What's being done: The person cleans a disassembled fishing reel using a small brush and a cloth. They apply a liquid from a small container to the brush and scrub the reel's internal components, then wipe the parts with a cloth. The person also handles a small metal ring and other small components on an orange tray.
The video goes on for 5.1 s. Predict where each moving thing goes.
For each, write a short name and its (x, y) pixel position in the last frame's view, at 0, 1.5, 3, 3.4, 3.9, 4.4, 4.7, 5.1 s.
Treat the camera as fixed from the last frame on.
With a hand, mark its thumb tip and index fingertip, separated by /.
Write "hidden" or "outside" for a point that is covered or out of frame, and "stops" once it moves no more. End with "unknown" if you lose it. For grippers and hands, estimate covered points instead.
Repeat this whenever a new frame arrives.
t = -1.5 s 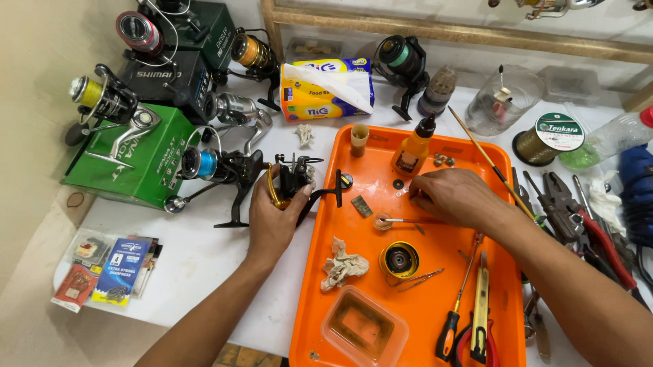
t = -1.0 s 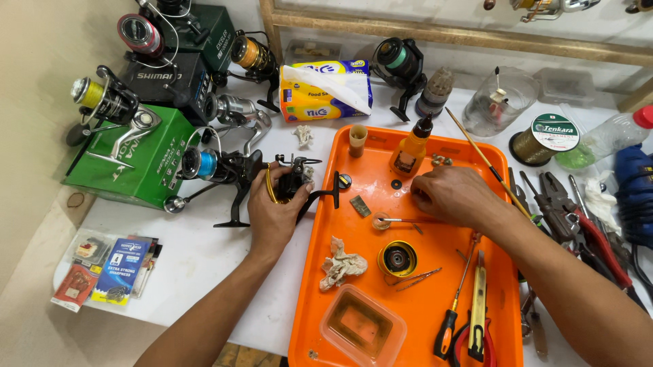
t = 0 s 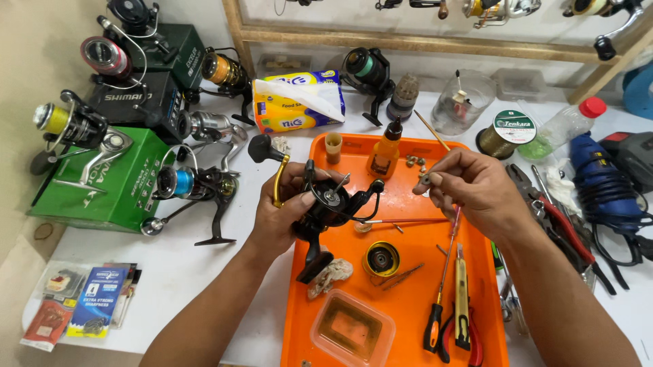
black and gold spinning reel: (324, 206) (276, 190) (269, 189) stops
crumpled white cleaning tissue: (333, 274) (333, 274) (337, 208) (402, 174) (400, 176) (394, 186) (392, 186) (379, 197)
small metal ring: (423, 178) (412, 197) (398, 212) (412, 173) hidden hidden hidden hidden
left hand: (315, 196)/(326, 175) (275, 181)/(267, 168) (326, 211)/(323, 198) (393, 180)/(386, 174) (393, 183)/(386, 181) (391, 184)/(382, 167) (385, 180)/(378, 159) (382, 182)/(383, 165)
right hand: (434, 178)/(431, 177) (416, 197)/(417, 195) (404, 215)/(401, 208) (417, 177)/(419, 168) (412, 183)/(414, 172) (399, 182)/(395, 174) (415, 177)/(399, 158) (399, 185)/(397, 191)

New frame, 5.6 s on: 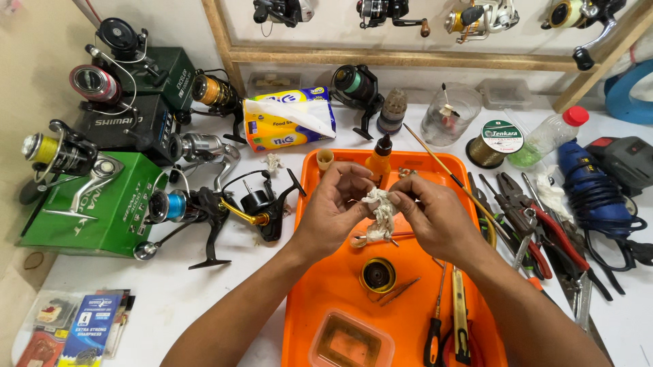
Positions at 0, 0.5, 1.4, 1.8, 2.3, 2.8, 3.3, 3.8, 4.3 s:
crumpled white cleaning tissue: (380, 211) (377, 213) (380, 208) (385, 209) (389, 213) (382, 226) (373, 234) (391, 212) (385, 201)
left hand: (376, 200)/(366, 172) (374, 201)/(370, 183) (375, 197)/(369, 177) (376, 199)/(376, 175) (382, 203)/(381, 191) (377, 203)/(376, 196) (378, 204)/(378, 193) (368, 196)/(366, 158) (375, 202)/(350, 157)
right hand: (395, 189)/(393, 198) (392, 191)/(392, 200) (389, 200)/(384, 191) (391, 201)/(388, 195) (392, 201)/(391, 195) (393, 206)/(386, 202) (386, 213)/(384, 207) (386, 200)/(382, 190) (383, 205)/(382, 196)

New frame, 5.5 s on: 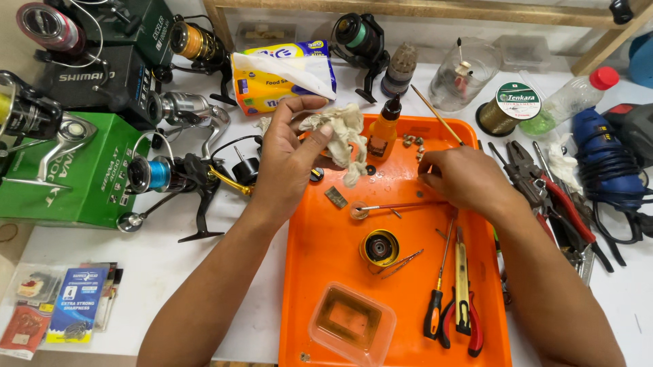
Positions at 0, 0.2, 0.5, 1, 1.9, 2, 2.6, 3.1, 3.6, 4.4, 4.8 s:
crumpled white cleaning tissue: (342, 136) (350, 138) (344, 134) (346, 135) (393, 169) (394, 173) (390, 174) (389, 180) (390, 186) (392, 180) (400, 176)
left hand: (329, 125)/(322, 100) (341, 135)/(328, 103) (335, 132)/(324, 102) (339, 135)/(327, 104) (385, 181)/(391, 150) (391, 183)/(398, 151) (377, 165)/(387, 152) (381, 176)/(390, 151) (381, 173)/(392, 153) (383, 183)/(388, 140) (385, 179)/(389, 133)
right hand: (430, 178)/(425, 174) (414, 173)/(408, 167) (395, 174)/(393, 167) (392, 175)/(390, 169) (401, 165)/(406, 162) (401, 166)/(406, 164) (409, 173)/(399, 163) (403, 180)/(396, 168) (402, 183)/(400, 180) (405, 180)/(402, 173) (420, 170)/(415, 165)

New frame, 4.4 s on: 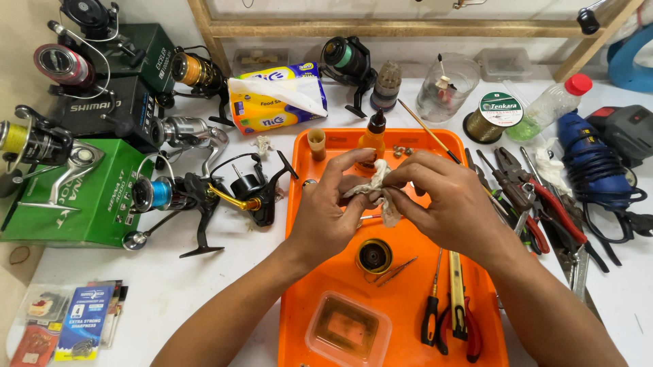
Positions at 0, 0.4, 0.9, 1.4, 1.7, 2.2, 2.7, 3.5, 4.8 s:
crumpled white cleaning tissue: (377, 189) (383, 185) (363, 168) (354, 164) (350, 163) (342, 156) (333, 154) (338, 157) (371, 190)
left hand: (368, 192)/(370, 152) (370, 188)/(370, 145) (349, 168)/(355, 151) (340, 160)/(345, 147) (337, 158)/(340, 144) (326, 152)/(330, 137) (320, 147)/(325, 132) (325, 151)/(329, 135) (367, 189)/(369, 167)
right hand: (388, 188)/(385, 182) (402, 178)/(396, 174) (434, 182)/(433, 182) (436, 193)/(437, 190) (434, 193)/(431, 192) (388, 196)/(380, 186) (374, 194)/(363, 188) (374, 197)/(373, 189) (384, 180)/(373, 179)

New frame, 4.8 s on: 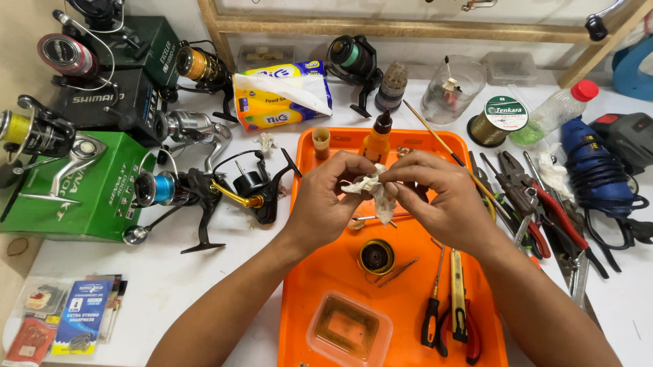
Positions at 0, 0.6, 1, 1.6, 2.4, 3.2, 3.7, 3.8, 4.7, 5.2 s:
crumpled white cleaning tissue: (377, 191) (366, 188) (371, 189) (374, 196) (381, 188) (389, 197) (384, 190) (378, 185) (342, 154) (339, 152)
left hand: (372, 190)/(374, 167) (359, 176)/(371, 151) (365, 185)/(366, 164) (377, 192)/(371, 172) (376, 179)/(366, 157) (383, 189)/(376, 148) (373, 179)/(367, 148) (366, 173)/(359, 144) (325, 142)/(315, 113) (321, 137)/(312, 109)
right hand: (389, 181)/(379, 179) (416, 178)/(408, 169) (418, 182)/(410, 175) (400, 195)/(393, 187) (393, 190)/(391, 184) (395, 186)/(397, 181) (418, 169)/(422, 169) (432, 171)/(430, 172) (400, 187)/(394, 180) (381, 188)/(375, 183)

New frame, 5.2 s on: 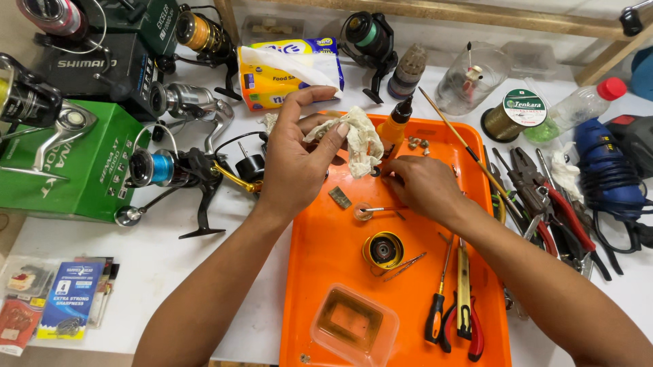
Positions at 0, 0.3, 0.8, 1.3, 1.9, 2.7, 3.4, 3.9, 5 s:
crumpled white cleaning tissue: (359, 140) (362, 142) (389, 163) (397, 180) (405, 188) (393, 184) (387, 182) (381, 185) (391, 169)
dark round washer: (375, 172) (378, 172) (404, 169) hidden hidden hidden hidden hidden hidden
left hand: (342, 123)/(333, 92) (344, 126)/(335, 93) (379, 155)/(382, 138) (391, 181)/(402, 150) (402, 183)/(399, 159) (392, 173)/(398, 147) (387, 170)/(393, 143) (383, 163)/(384, 142) (380, 167)/(378, 138)
right hand: (391, 180)/(385, 174) (392, 182)/(390, 176) (404, 168)/(410, 163) (402, 167)/(407, 163) (403, 169)/(405, 167) (403, 169)/(398, 161) (397, 175)/(395, 161) (389, 181)/(396, 159) (411, 161)/(412, 155)

